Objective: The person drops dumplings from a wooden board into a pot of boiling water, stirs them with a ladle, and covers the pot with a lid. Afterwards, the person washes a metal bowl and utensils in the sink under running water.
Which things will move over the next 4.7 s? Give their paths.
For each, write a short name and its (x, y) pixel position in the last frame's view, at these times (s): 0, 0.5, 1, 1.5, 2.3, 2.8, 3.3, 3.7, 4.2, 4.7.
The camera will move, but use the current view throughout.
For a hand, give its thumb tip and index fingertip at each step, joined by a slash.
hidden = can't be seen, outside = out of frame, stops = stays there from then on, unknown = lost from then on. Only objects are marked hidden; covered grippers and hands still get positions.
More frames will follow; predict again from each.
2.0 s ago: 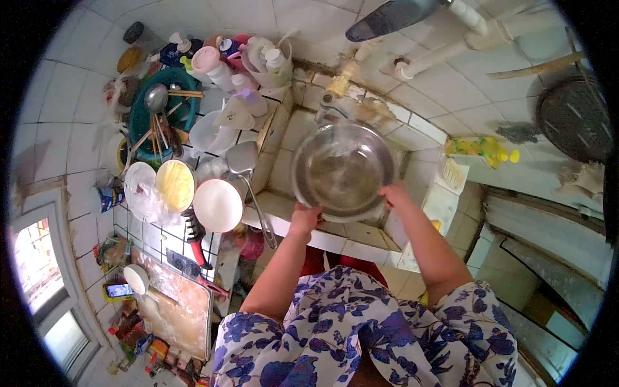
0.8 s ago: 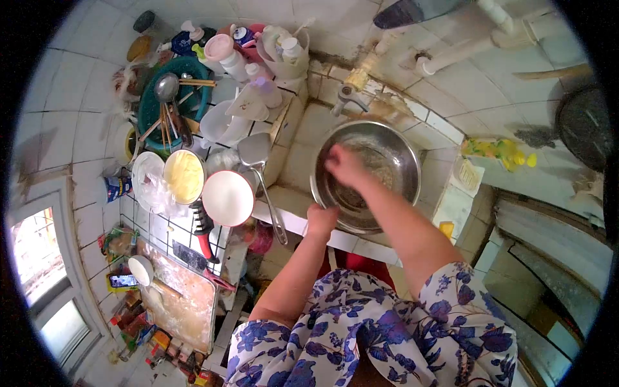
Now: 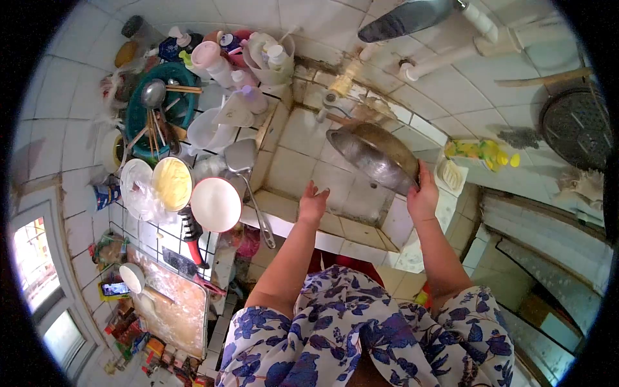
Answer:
large steel bowl: (373, 158) (353, 160) (358, 150) (354, 152) (369, 172) (363, 157) (339, 147) (359, 165) (372, 162) (359, 159)
left hand: (326, 191)/(311, 181) (319, 181)/(312, 178) (329, 183)/(322, 190) (314, 166)/(318, 177) (333, 185)/(329, 185) (314, 168)/(313, 169) (304, 172)/(303, 172) (325, 189)/(321, 190) (356, 187)/(353, 185) (331, 191)/(329, 199)
right hand: (417, 183)/(423, 162) (393, 182)/(397, 171) (377, 192)/(384, 187) (390, 185)/(395, 173) (406, 182)/(410, 161) (394, 193)/(397, 188) (365, 186)/(367, 182) (389, 193)/(390, 193) (407, 201)/(421, 164) (374, 203)/(377, 198)

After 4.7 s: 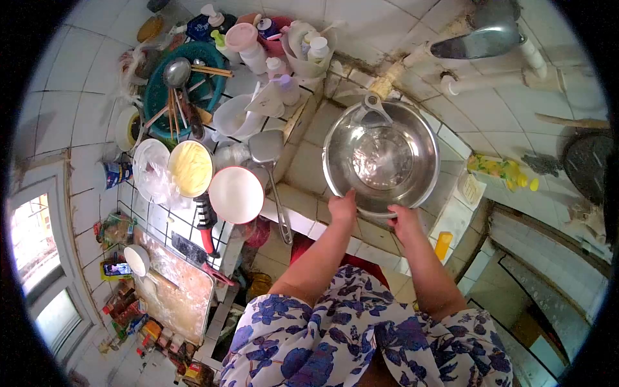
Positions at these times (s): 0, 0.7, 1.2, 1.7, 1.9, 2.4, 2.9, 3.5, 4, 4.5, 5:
large steel bowl: (381, 159) (369, 153) (360, 152) (370, 161) (349, 149) (327, 161) (318, 169) (334, 151) (290, 248) hidden hidden
chrome faucet lever: (472, 45) (472, 45) (472, 45) (472, 45) (472, 45) (472, 39) (446, 22) stops
left hand: (349, 187)/(347, 195) (330, 164)/(329, 161) (318, 164)/(322, 163) (326, 180)/(314, 180) (326, 181)/(326, 179) (310, 207)/(286, 183) (297, 215)/(272, 198) (319, 199)/(294, 184) (316, 269)/(317, 262) (304, 326)/(305, 313) (286, 251)/(290, 245)
right hand: (392, 204)/(395, 200) (398, 192)/(397, 189) (406, 165)/(403, 139) (402, 189)/(408, 186) (380, 180)/(380, 175) (448, 67)/(441, 44) (407, 150)/(407, 128) (393, 207)/(392, 188) (405, 173)/(396, 164) (372, 219)/(365, 211) (362, 180)/(358, 171)

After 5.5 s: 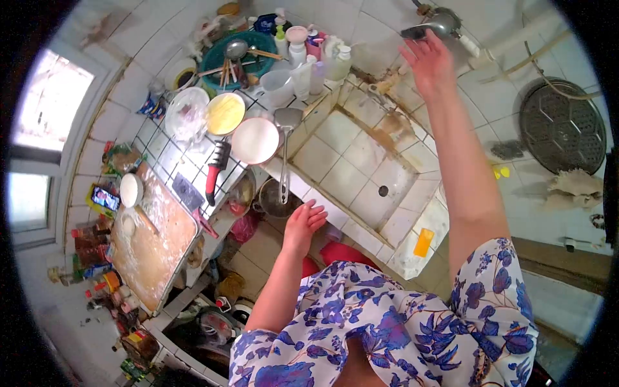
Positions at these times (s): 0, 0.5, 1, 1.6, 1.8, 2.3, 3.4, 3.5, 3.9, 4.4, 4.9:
chrome faucet lever: (421, 32) (507, 105) stops
left hand: (304, 205)/(314, 202) (356, 129)/(360, 131) (355, 140)/(366, 136) (346, 148)/(356, 140) (356, 161)/(363, 157) (360, 157)/(367, 159) (337, 164)/(339, 156) (371, 163)/(371, 152) (355, 153)/(363, 144) (355, 164)/(364, 159) (347, 152)/(359, 153)
right hand: (428, 36)/(420, 31) (387, 149)/(378, 148) (362, 145)/(343, 143) (365, 136)/(357, 147) (353, 141)/(357, 151) (360, 161)/(356, 167) (340, 167)/(336, 161) (357, 153)/(352, 153) (365, 155)/(357, 150) (353, 141)/(355, 146) (345, 166)/(341, 164)

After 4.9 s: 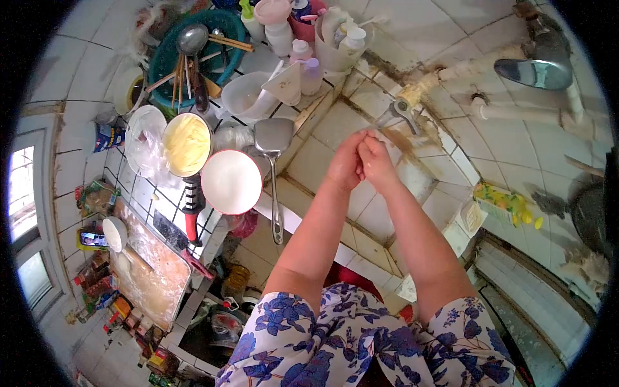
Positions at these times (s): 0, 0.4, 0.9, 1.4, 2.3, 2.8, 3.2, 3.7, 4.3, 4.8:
white bowl with red rim: (231, 182) (231, 182) (228, 199) (283, 189) (147, 182) (140, 180) stops
metal spatula: (273, 174) (273, 174) (273, 174) (273, 174) (273, 174) (327, 173) (293, 167) (287, 178) (292, 183) (292, 183)
left hand: (360, 132)/(373, 132) (339, 178)/(330, 164) (252, 202)/(245, 192) (269, 185)/(253, 164) (156, 190)/(161, 188) (202, 246)/(199, 238) (284, 242)/(276, 226) (281, 221)/(275, 211) (280, 278)/(273, 269) (317, 328)/(314, 328)
right hand: (357, 148)/(353, 144) (371, 180)/(371, 163) (364, 238)/(361, 227) (357, 243)/(356, 232) (357, 217)/(365, 212) (327, 203)/(337, 199) (291, 186)/(295, 177) (501, 66)/(493, 73) (444, 123)/(436, 128) (355, 207)/(351, 195)

